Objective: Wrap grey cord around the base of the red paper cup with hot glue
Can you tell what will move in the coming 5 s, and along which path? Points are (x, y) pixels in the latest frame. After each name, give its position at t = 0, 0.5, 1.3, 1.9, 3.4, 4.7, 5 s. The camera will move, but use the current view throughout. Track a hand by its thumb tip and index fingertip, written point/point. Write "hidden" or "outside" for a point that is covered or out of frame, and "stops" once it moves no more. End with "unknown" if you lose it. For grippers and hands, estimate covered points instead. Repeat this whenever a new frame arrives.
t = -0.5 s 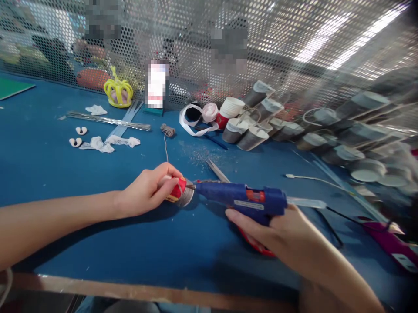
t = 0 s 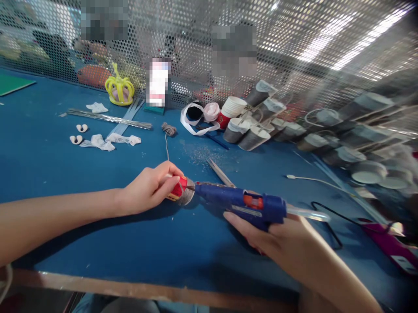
blue hot glue gun: (247, 206) (246, 212) (249, 211) hidden (242, 192) (248, 208) (245, 196)
left hand: (177, 178)/(181, 179) (178, 179)/(183, 181) (178, 184)/(183, 184) (175, 188)/(185, 187) (178, 194)/(186, 196) (178, 184)/(184, 183) (177, 189)/(186, 189)

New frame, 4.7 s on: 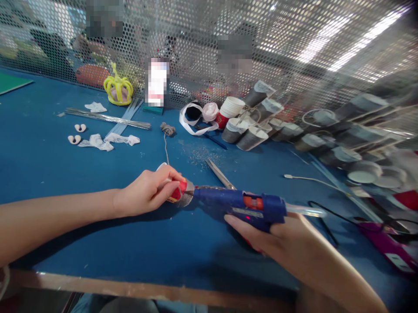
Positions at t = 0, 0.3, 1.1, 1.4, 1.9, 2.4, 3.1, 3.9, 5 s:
red paper cup: (179, 190) (180, 192) (178, 189) (179, 189) (180, 192) (180, 193) (184, 202) (183, 203) (189, 213)
blue hot glue gun: (246, 207) (243, 195) (244, 198) (245, 199) (234, 189) (265, 159) (256, 176) stops
grey cord: (166, 143) (166, 143) (166, 143) (166, 143) (166, 143) (166, 143) (166, 143) (184, 152) (179, 154)
left hand: (176, 184)/(182, 183) (176, 189)/(184, 189) (176, 179)/(181, 180) (176, 182)/(180, 180) (176, 189)/(185, 190) (176, 189)/(183, 190) (178, 207)/(188, 208) (180, 190)/(184, 187) (180, 211)/(187, 214)
right hand: (226, 218)/(245, 231) (223, 203)/(240, 217) unknown

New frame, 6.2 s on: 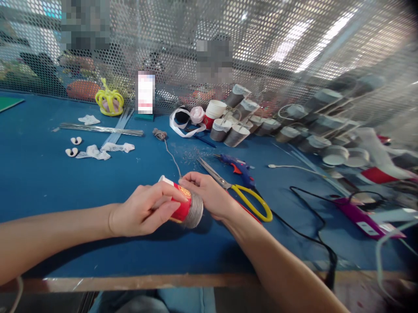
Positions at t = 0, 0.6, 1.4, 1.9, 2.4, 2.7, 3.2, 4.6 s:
red paper cup: (183, 204) (182, 203) (173, 180) (179, 190) (179, 191) (179, 196) (183, 207) (177, 191)
blue hot glue gun: (238, 168) (238, 168) (238, 168) (238, 168) (238, 168) (238, 168) (238, 168) (244, 156)
grey cord: (169, 152) (169, 152) (165, 149) (166, 150) (167, 151) (166, 149) (159, 151) (162, 149)
left hand: (174, 200)/(183, 202) (173, 190)/(182, 189) (174, 172)/(179, 162) (177, 185)/(186, 177) (178, 188)/(187, 182) (177, 192)/(188, 186) (180, 202)/(191, 195) (176, 191)/(183, 183)
right hand: (177, 179)/(181, 187) (175, 179)/(180, 187) (184, 181)/(195, 188) (203, 158)/(180, 169) (208, 154)/(196, 176) (202, 156)/(176, 175) (190, 153)/(165, 167) (228, 168)/(232, 172)

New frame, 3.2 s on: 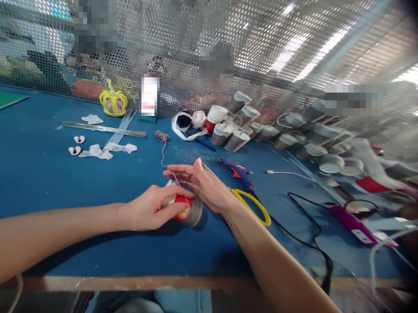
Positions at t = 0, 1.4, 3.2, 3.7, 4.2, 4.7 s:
red paper cup: (185, 209) (179, 193) (178, 189) stops
blue hot glue gun: (238, 171) (246, 162) hidden (236, 200) (234, 193) (232, 189)
left hand: (182, 204)/(193, 198) (179, 193)/(185, 186) (177, 190)/(182, 183) (178, 193)/(184, 184) (177, 192)/(183, 182) (183, 194)/(187, 189)
right hand: (194, 156)/(167, 168) (230, 172)/(233, 176) unknown

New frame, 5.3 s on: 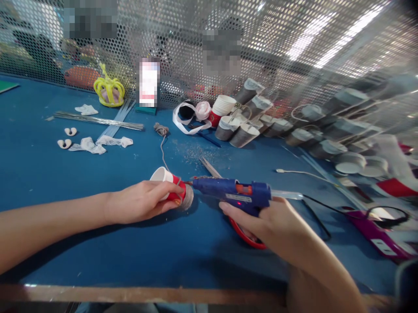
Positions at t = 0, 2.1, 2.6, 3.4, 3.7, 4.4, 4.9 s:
blue hot glue gun: (236, 194) hidden hidden (238, 198) (232, 191) (244, 164) (248, 175)
left hand: (179, 203)/(183, 195) (176, 196)/(182, 188) (175, 195)/(182, 189) (179, 202)/(182, 195) (179, 204)/(183, 196) (177, 212)/(184, 202) (177, 220)/(187, 211)

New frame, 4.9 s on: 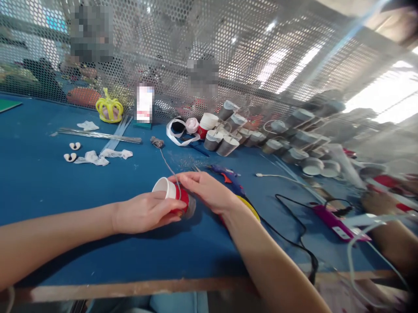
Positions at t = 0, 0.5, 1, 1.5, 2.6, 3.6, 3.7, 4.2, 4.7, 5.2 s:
red paper cup: (177, 198) (179, 200) (178, 202) (179, 207) (183, 208) (179, 206) (179, 206) (179, 204) (174, 182) (173, 191)
grey cord: (164, 160) (163, 165) (174, 160) (175, 163) (167, 169) (164, 164) (164, 164) (163, 162) (157, 152) (156, 154)
left hand: (178, 216)/(186, 208) (179, 210)/(186, 204) (178, 207)/(185, 194) (176, 205)/(184, 191) (183, 222)/(189, 211) (179, 223)/(187, 221) (179, 223)/(187, 221) (179, 219)/(191, 213) (174, 192)/(178, 172) (174, 188)/(181, 173)
right hand: (176, 174)/(169, 185) (193, 166)/(182, 182) (192, 173)/(194, 169) (196, 169)/(201, 164) (183, 179)/(186, 175) (175, 188)/(177, 184) (174, 188)/(176, 185) (172, 187)/(174, 184) (189, 181)/(180, 175) (183, 178)/(175, 179)

